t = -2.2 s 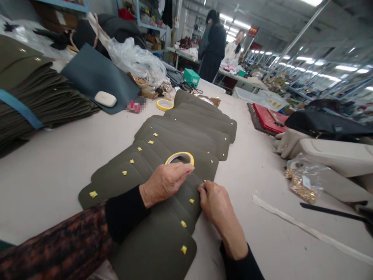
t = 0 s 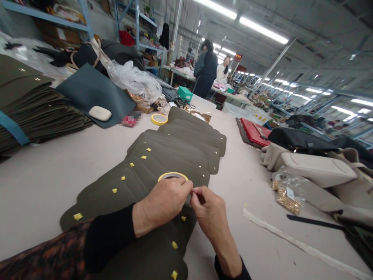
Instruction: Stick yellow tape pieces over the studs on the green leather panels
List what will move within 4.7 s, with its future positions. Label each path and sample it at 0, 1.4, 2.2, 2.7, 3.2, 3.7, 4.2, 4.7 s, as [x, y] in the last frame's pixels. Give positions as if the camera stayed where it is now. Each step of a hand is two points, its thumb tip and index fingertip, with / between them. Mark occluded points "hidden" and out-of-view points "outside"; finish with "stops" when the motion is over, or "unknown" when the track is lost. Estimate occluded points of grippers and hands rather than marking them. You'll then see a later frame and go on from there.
yellow tape roll: [173, 181] [178, 176] [178, 177] [177, 177] [177, 181] [176, 176] [181, 181] [181, 178]
left hand: [187, 191]/[186, 196] [187, 191]/[187, 192] [188, 190]/[188, 192] [187, 191]/[188, 192] [187, 195]/[197, 179] [184, 192]/[190, 187] [188, 198]/[194, 189] [190, 196]/[189, 201]
right hand: [196, 195]/[191, 196] [199, 198]/[197, 203] [199, 198]/[195, 201] [196, 201]/[193, 209] [200, 198]/[196, 192] [200, 197]/[195, 198] [196, 196]/[190, 197] [201, 193]/[199, 196]

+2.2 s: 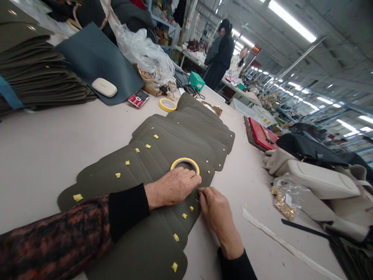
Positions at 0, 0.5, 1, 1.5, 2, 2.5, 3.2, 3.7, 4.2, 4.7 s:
yellow tape roll: [185, 169] [184, 169] [185, 173] [184, 168] [189, 174] [190, 171] [186, 172] [184, 171] [177, 165] [183, 171]
left hand: [194, 184]/[194, 186] [193, 185]/[194, 186] [194, 190]/[207, 175] [191, 186]/[198, 181] [195, 192]/[202, 184] [198, 192]/[196, 196] [192, 191]/[192, 193] [189, 189]/[189, 191] [188, 180]/[186, 181] [192, 188]/[204, 173]
right hand: [203, 193]/[198, 195] [200, 196]/[197, 203] [207, 194]/[203, 187] [207, 193]/[203, 193] [204, 192]/[198, 192] [208, 189]/[206, 192] [206, 184]/[203, 187] [208, 190]/[202, 188] [200, 193]/[197, 196] [200, 189]/[195, 183]

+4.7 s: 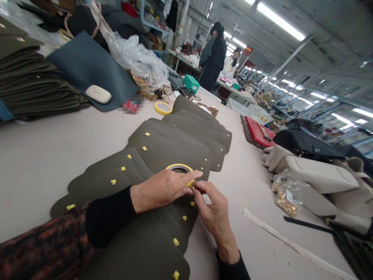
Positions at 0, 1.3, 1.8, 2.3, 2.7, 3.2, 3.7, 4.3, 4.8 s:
left hand: [190, 191]/[201, 175] [183, 185]/[184, 186] [183, 185]/[183, 187] [184, 185]/[185, 187] [183, 184]/[192, 182] [189, 189]/[195, 180] [190, 186]/[188, 189] [186, 187]/[186, 190] [181, 186]/[183, 189]
right hand: [198, 191]/[193, 186] [196, 189]/[194, 193] [195, 187]/[196, 181] [194, 188]/[191, 191] [193, 193]/[189, 199] [197, 188]/[192, 187] [201, 182]/[199, 184] [199, 178]/[196, 178] [200, 183]/[197, 181]

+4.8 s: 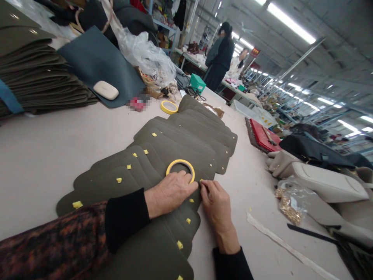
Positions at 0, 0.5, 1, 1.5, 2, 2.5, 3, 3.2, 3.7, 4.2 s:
yellow tape roll: [180, 173] [180, 171] [187, 172] [184, 172] [186, 170] [185, 173] [186, 172] [185, 171] [189, 172] [191, 173]
left hand: [186, 187]/[188, 191] [189, 186]/[190, 188] [198, 191]/[206, 177] [195, 186]/[194, 189] [194, 188]/[194, 190] [193, 190]/[194, 192] [192, 188]/[194, 191] [194, 190]/[194, 192] [196, 188]/[200, 188] [197, 191]/[204, 183]
right hand: [205, 185]/[201, 184] [200, 190]/[197, 194] [203, 190]/[200, 187] [205, 191]/[201, 190] [206, 193]/[205, 197] [203, 196]/[200, 200] [205, 200]/[200, 201] [202, 196]/[200, 203] [203, 197]/[199, 200] [206, 191]/[201, 191]

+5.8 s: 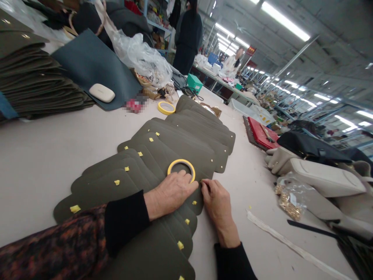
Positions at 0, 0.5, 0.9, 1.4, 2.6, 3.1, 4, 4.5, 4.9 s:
yellow tape roll: [181, 172] [184, 167] [186, 172] [184, 172] [186, 166] [185, 166] [190, 160] [194, 163] [195, 166]
left hand: [187, 187]/[189, 190] [188, 184]/[191, 187] [196, 189]/[206, 176] [194, 186]/[195, 189] [192, 183]/[192, 185] [193, 180]/[194, 181] [200, 173]/[202, 171] [201, 178]/[210, 166] [204, 183]/[209, 175]
right hand: [206, 184]/[202, 183] [202, 191]/[198, 195] [204, 189]/[199, 184] [205, 190]/[201, 189] [212, 181]/[212, 179] [207, 180]/[204, 183] [206, 189]/[203, 193] [207, 187]/[203, 187] [210, 183]/[205, 184]

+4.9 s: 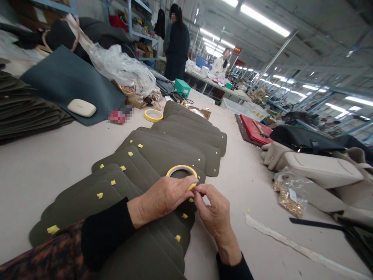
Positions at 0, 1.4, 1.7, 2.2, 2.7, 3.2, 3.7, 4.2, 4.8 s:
yellow tape roll: [182, 176] [172, 172] [172, 173] [171, 175] [171, 171] [173, 177] [173, 176] [162, 162] [152, 170]
left hand: [191, 193]/[197, 184] [182, 188]/[182, 191] [181, 189]/[182, 191] [178, 189]/[181, 191] [180, 187]/[182, 189] [183, 193]/[190, 183] [182, 190]/[182, 193] [172, 177]/[173, 177] [164, 184]/[166, 185]
right hand: [198, 193]/[193, 194] [197, 177]/[196, 182] [203, 177]/[205, 174] [198, 178]/[195, 180] [193, 196]/[190, 199] [191, 194]/[184, 193] [192, 185]/[191, 189] [189, 183]/[188, 183] [185, 197]/[185, 204]

